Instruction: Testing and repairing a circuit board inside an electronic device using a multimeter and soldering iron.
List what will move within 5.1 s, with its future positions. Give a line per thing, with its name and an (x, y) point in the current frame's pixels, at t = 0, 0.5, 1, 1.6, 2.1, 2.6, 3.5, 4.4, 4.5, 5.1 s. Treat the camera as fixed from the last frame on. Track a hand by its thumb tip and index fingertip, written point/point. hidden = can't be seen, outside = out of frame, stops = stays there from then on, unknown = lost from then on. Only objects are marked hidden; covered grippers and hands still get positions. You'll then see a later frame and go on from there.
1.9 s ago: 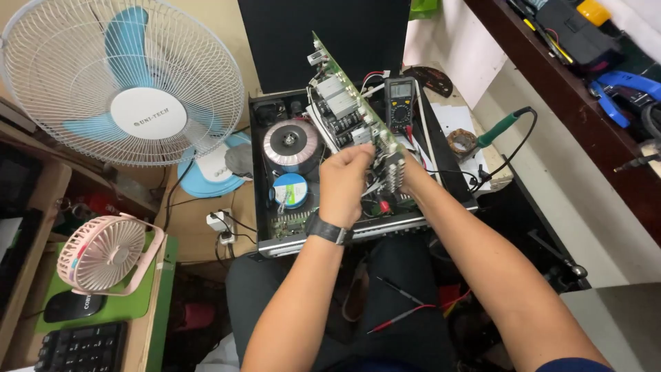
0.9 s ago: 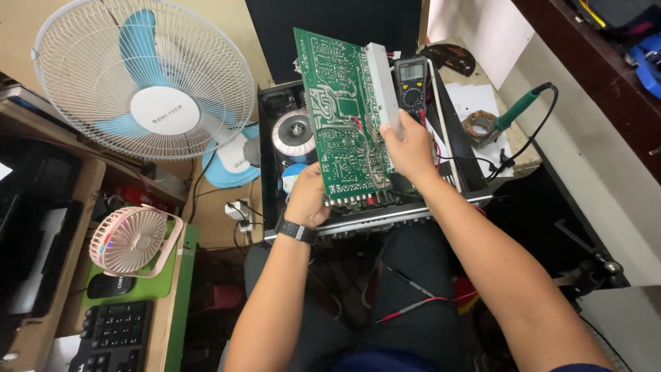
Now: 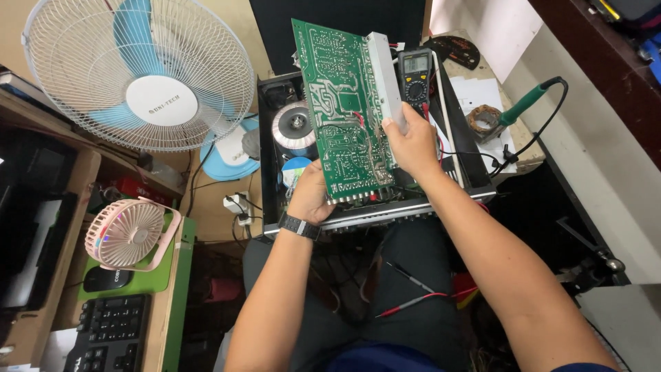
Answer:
green circuit board with heatsink: (349, 109) (350, 111) (349, 114) (348, 116) (345, 116) (346, 117) (344, 118) (343, 119) (343, 119) (347, 129)
left hand: (352, 161)/(352, 153) (350, 161)/(352, 157) (325, 144)/(345, 150) (336, 165)/(339, 163) (336, 169)/(336, 165) (336, 170)/(336, 166) (336, 172)/(330, 167) (334, 171)/(330, 168) (334, 170)/(331, 165) (337, 169)/(334, 165)
right hand: (382, 120)/(397, 103) (386, 121)/(402, 104) (390, 123)/(407, 103) (389, 121)/(402, 106) (387, 123)/(408, 104) (387, 124)/(404, 105) (386, 124)/(403, 106) (385, 125)/(405, 105) (385, 125)/(402, 109) (383, 131)/(401, 118)

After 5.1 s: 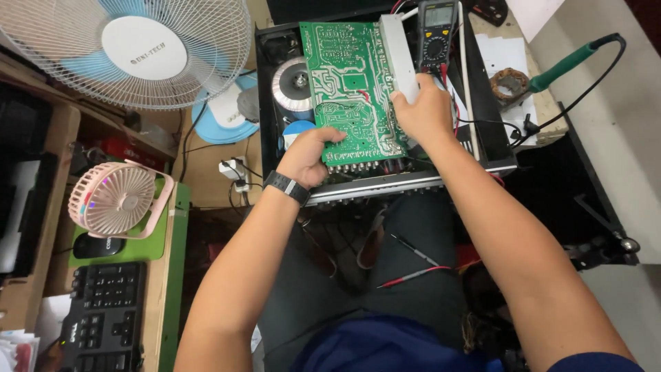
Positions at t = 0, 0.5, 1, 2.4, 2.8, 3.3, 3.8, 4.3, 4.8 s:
green-handled soldering iron: (550, 74) (550, 74) (562, 56) (446, 129) (443, 128) stops
right hand: (397, 93)/(417, 79) (447, 89)/(453, 84) (545, 60)/(561, 64) (455, 124)/(453, 123) (451, 123)/(450, 122) stops

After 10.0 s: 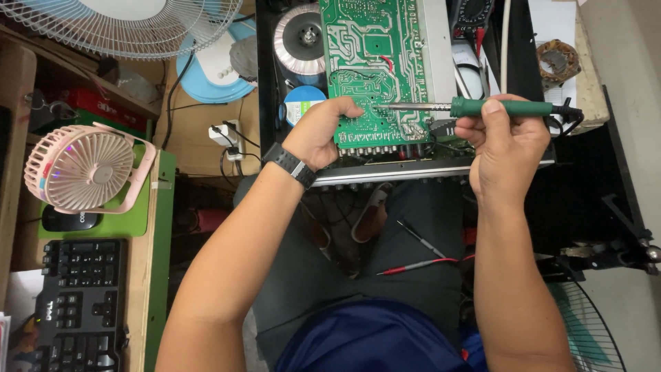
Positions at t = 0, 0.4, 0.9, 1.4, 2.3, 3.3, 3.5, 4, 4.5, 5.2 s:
green circuit board with heatsink: (380, 54) (380, 53) (381, 52) (380, 52) (379, 53) (369, 56) (382, 56) (381, 52) (381, 52) (407, 7)
green-handled soldering iron: (476, 106) (475, 108) (476, 103) (482, 101) (592, 96) outside (654, 38) (627, 51) stops
left hand: (359, 113)/(359, 107) (359, 113)/(360, 105) (359, 112)/(360, 103) (349, 112)/(349, 105) (356, 112)/(353, 110) (345, 113)/(344, 111) (371, 105)/(365, 102) (357, 111)/(354, 104) (354, 104)/(356, 97) (426, 64)/(426, 51)
right hand: (491, 101)/(491, 99) (491, 101)/(490, 100) (491, 92)/(486, 95) (502, 91)/(497, 96) (612, 93)/(609, 97) (615, 53)/(641, 51) (579, 60)/(625, 42) (436, 62)/(461, 40) (432, 54)/(456, 33) (446, 52)/(448, 41)

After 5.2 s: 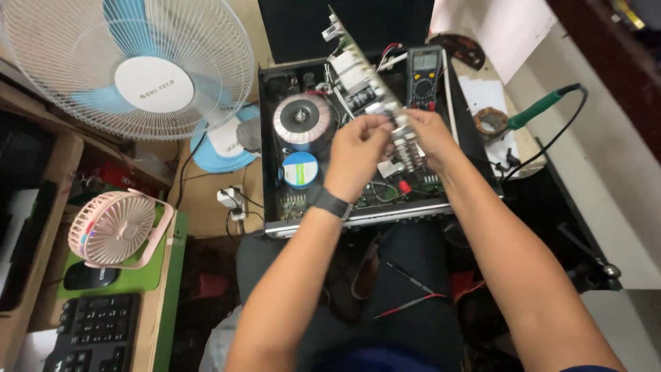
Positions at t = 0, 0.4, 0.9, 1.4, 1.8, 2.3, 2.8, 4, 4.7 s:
green circuit board with heatsink: (370, 93) (397, 70) (387, 73) (382, 79) (381, 83) (374, 85) (372, 93) (359, 103) (359, 117)
left hand: (387, 129)/(387, 121) (419, 118)/(417, 106) (410, 118)/(410, 112) (407, 125)/(405, 122) (404, 128)/(402, 124) (401, 135)/(396, 128) (399, 152)/(395, 147) (379, 157)/(380, 149) (370, 161)/(366, 160)
right hand: (405, 121)/(406, 113) (409, 99)/(410, 89) (435, 150)/(433, 138) (428, 184)/(423, 172) (395, 122)/(390, 114) (405, 123)/(398, 117) (403, 115)/(396, 108) (390, 122)/(387, 110) (389, 127)/(399, 113)

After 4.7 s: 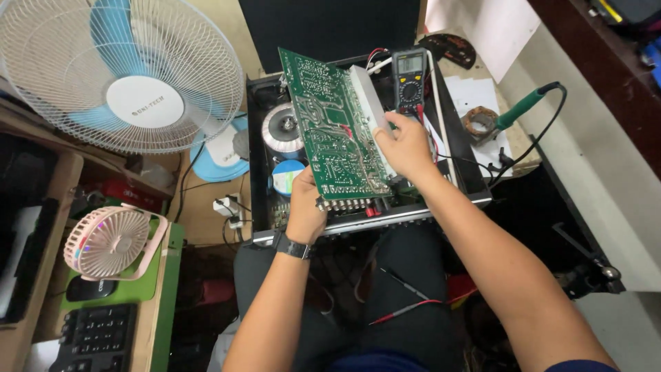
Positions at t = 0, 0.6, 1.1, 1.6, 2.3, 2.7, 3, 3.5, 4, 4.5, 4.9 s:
left hand: (346, 169)/(343, 167) (338, 166)/(342, 169) (303, 150)/(325, 160) (319, 183)/(321, 178) (325, 181)/(325, 177) (323, 182)/(325, 177) (324, 177)/(319, 175) (323, 177)/(320, 175) (324, 175)/(325, 175) (322, 173)/(314, 176) (323, 173)/(321, 176)
right hand: (371, 132)/(383, 117) (375, 132)/(388, 116) (376, 124)/(393, 103) (373, 133)/(388, 112) (343, 158)/(336, 155) (338, 162)/(334, 159) (334, 164)/(336, 166) stops

